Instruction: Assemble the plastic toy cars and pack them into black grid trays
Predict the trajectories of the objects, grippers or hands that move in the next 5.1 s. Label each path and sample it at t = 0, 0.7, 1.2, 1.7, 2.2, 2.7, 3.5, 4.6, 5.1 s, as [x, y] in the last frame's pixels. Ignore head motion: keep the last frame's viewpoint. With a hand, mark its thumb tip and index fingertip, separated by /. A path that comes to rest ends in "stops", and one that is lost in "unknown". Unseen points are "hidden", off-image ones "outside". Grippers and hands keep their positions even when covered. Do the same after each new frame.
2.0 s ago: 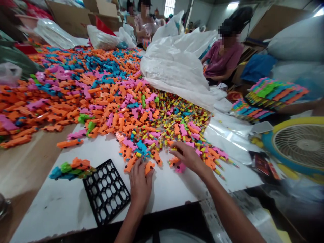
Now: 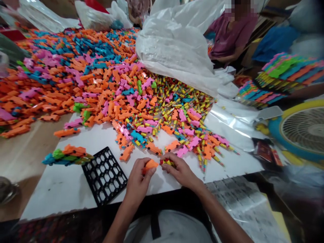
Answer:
orange toy car: [150, 166] [152, 171] [158, 172] [174, 145] [169, 149] stops
orange toy car: [154, 149] [154, 149] [154, 149] [154, 149] [146, 157] [154, 167] [154, 166] [167, 137] [167, 137]
yellow pen insert: [166, 163] [163, 168] [167, 174] hidden hidden hidden hidden hidden hidden
left hand: [153, 167]/[152, 161] [155, 172]/[156, 167] [160, 170]/[161, 169] [149, 154]/[148, 152] [150, 159]/[150, 157] [154, 168]/[156, 165] [154, 167]/[157, 165] [135, 154]/[133, 149] [131, 155]/[126, 149]
right hand: [163, 165]/[161, 161] [161, 169]/[160, 170] [166, 176]/[166, 174] [162, 151]/[160, 149] [159, 166]/[156, 163] [161, 167]/[156, 163] [162, 166]/[160, 166] [179, 146]/[177, 140] [138, 152]/[140, 150]

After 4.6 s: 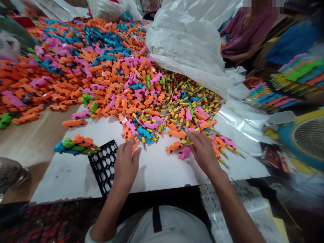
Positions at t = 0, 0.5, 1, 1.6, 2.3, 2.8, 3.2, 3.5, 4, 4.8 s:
orange toy car: [134, 146] [133, 147] [145, 154] [157, 159] [156, 159] [162, 158] hidden hidden hidden hidden
blue toy car: hidden hidden hidden [141, 140] [141, 140] [141, 140] [139, 139] [142, 149] [150, 155] [156, 165]
left hand: [141, 149]/[139, 144] [136, 150]/[132, 143] [148, 154]/[142, 145] [154, 159]/[156, 157] [154, 158]/[155, 157] [150, 154]/[152, 151] [136, 140]/[132, 140] [142, 148]/[138, 142] [149, 157]/[153, 151] [153, 163]/[159, 160]
right hand: [186, 144]/[183, 138] [144, 146]/[146, 145] [152, 159]/[153, 157] [162, 161]/[157, 157] [160, 162]/[158, 160] [171, 160]/[171, 158] [146, 145]/[142, 141] [146, 154]/[145, 150] [159, 159]/[157, 152] [155, 170]/[157, 167]

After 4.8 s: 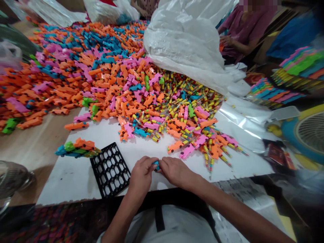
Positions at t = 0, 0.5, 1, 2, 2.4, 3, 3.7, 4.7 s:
blue toy car: [156, 165] [186, 124] stops
blue toy car: [141, 133] [141, 133] [142, 145] [147, 154] [147, 155] [151, 158] hidden hidden
pink toy car: [129, 130] [130, 133] [126, 137] [126, 137] [126, 137] [126, 137] [134, 142] [145, 154]
yellow pen insert: hidden hidden [156, 147] [160, 153] [159, 155] hidden hidden hidden
left hand: [154, 164]/[160, 160] [135, 138]/[134, 130] [139, 147]/[142, 142] [149, 150]/[143, 151] [150, 150]/[143, 152] [150, 149]/[148, 152] [132, 143]/[131, 139] [145, 156]/[146, 152]
right hand: [156, 171]/[158, 168] [178, 135]/[176, 131] [159, 147]/[157, 148] [160, 156]/[155, 152] [158, 160]/[154, 154] [159, 163]/[163, 163] [145, 137]/[144, 134] [157, 154]/[151, 151]

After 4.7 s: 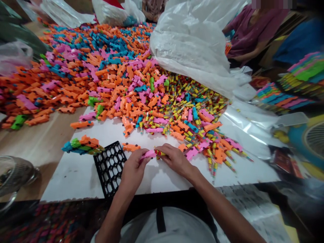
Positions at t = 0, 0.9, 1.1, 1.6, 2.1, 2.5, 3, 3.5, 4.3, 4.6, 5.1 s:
pink toy car: [149, 155] [153, 158] [153, 158] [155, 162] [172, 145] hidden hidden hidden hidden hidden hidden
orange toy car: [131, 147] [131, 147] [131, 147] [131, 147] [132, 146] [142, 151] [152, 154] [154, 156] [156, 155] [158, 159] [163, 170]
yellow pen insert: [160, 153] [164, 157] [163, 158] [163, 165] [184, 151] hidden hidden hidden hidden hidden hidden
left hand: [149, 156]/[150, 152] [154, 160]/[155, 157] [154, 160]/[155, 158] [156, 162]/[156, 161] [142, 153]/[145, 146] [142, 153]/[143, 151] [151, 156]/[153, 154] [154, 157]/[156, 156] [156, 156]/[158, 156] [155, 157]/[157, 160] [161, 165]/[162, 172]
right hand: [161, 155]/[154, 152] [162, 160]/[158, 158] [162, 161]/[158, 159] [160, 167]/[161, 162] [180, 152]/[180, 149] [160, 155]/[158, 148] [161, 156]/[157, 152] [162, 157]/[157, 152] [164, 157]/[158, 152] [163, 162]/[158, 157] [162, 175]/[166, 173]

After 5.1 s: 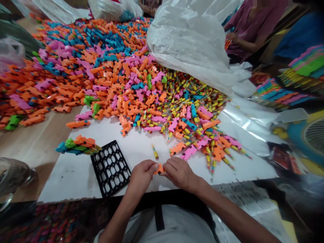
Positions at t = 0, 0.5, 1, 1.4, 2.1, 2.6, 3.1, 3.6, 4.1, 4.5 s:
orange toy car: [126, 129] [125, 128] [142, 142] [149, 152] [152, 157] [155, 164] hidden hidden hidden hidden
pink toy car: [152, 129] [152, 129] [152, 129] [152, 129] [152, 129] [152, 129] [152, 129] [141, 143] [145, 153] [144, 152]
yellow pen insert: [155, 153] [154, 158] [154, 153] [163, 149] [160, 155] [162, 165] hidden hidden hidden hidden
left hand: [159, 164]/[160, 171] [128, 132]/[123, 132] [141, 144]/[134, 143] [147, 155]/[148, 151] [152, 161]/[151, 159] [155, 164]/[155, 165] [130, 133]/[126, 123] [141, 149]/[136, 137] [142, 153]/[145, 149] [143, 154]/[143, 150]
right hand: [160, 174]/[164, 172] [159, 151]/[154, 149] [157, 155]/[154, 151] [161, 151]/[158, 148] [161, 155]/[157, 154] [161, 166]/[160, 165] [172, 134]/[165, 130] [151, 145]/[144, 137] [151, 138]/[152, 137] [153, 125]/[153, 123]

